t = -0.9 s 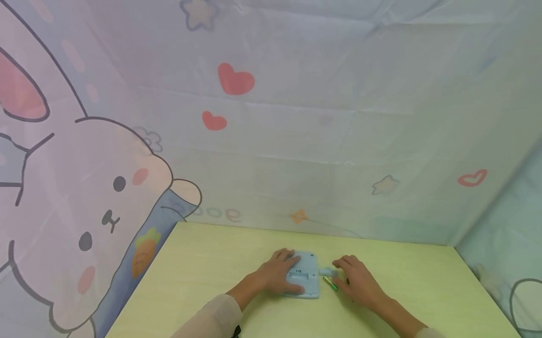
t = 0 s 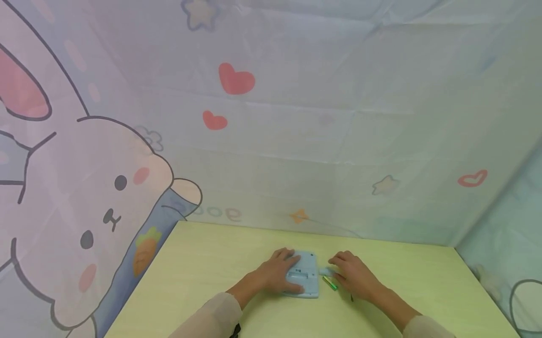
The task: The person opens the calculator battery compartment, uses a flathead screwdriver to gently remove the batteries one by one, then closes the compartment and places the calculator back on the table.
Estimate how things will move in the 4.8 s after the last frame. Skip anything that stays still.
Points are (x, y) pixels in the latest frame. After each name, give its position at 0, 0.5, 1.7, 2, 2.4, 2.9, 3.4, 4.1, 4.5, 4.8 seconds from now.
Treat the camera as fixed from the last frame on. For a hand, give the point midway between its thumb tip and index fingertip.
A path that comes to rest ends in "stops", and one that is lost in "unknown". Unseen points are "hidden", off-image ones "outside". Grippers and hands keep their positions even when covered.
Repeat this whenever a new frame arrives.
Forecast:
light blue battery cover: (327, 271) (327, 273) (327, 269) (327, 270) (327, 270) (327, 270) (328, 268) (324, 267) (321, 268) (316, 268)
right hand: (326, 263) (325, 265) (323, 264) (324, 264) (324, 264) (323, 265) (323, 263) (320, 263) (318, 264) (315, 264)

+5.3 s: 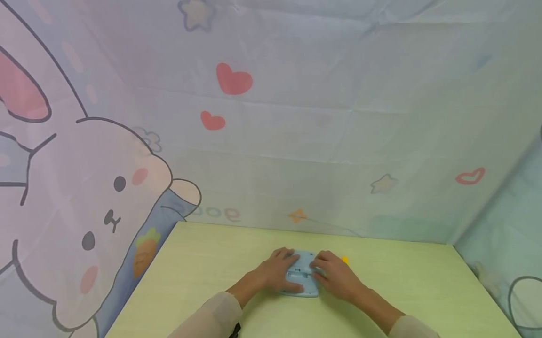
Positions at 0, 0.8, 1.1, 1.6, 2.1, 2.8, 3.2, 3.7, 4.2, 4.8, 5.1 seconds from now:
light blue battery cover: (308, 269) (303, 270) (301, 271) (298, 272) stops
right hand: (307, 265) (301, 265) (301, 266) (297, 267) stops

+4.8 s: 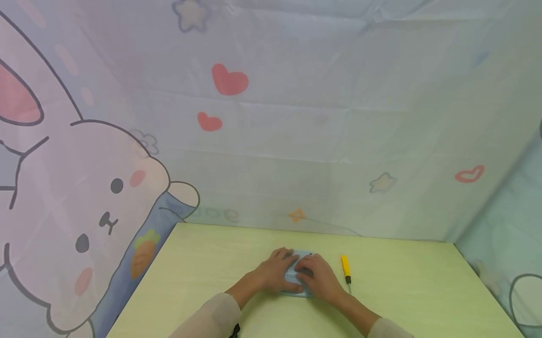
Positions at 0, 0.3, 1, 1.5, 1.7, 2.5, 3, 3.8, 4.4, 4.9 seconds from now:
right hand: (292, 267) (293, 268) (294, 267) (294, 268) (294, 267) (294, 265) (297, 262) (308, 256) (310, 259) (310, 262)

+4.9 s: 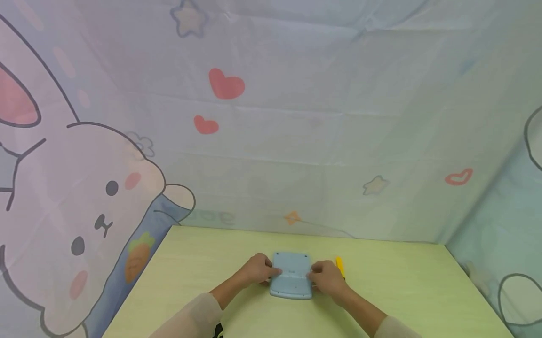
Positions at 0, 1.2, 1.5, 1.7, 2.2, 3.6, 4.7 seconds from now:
light blue calculator: (291, 275) (291, 274) (292, 267) (293, 263) (294, 252) (298, 249) (297, 248)
light blue battery cover: (290, 275) (291, 274) (292, 271) (292, 267) (292, 262) hidden hidden
left hand: (274, 265) (274, 262) (276, 251) (277, 246) (277, 236) (276, 233) (274, 241)
right hand: (305, 266) (309, 264) (310, 260) (310, 256) (310, 248) (316, 242) (315, 244)

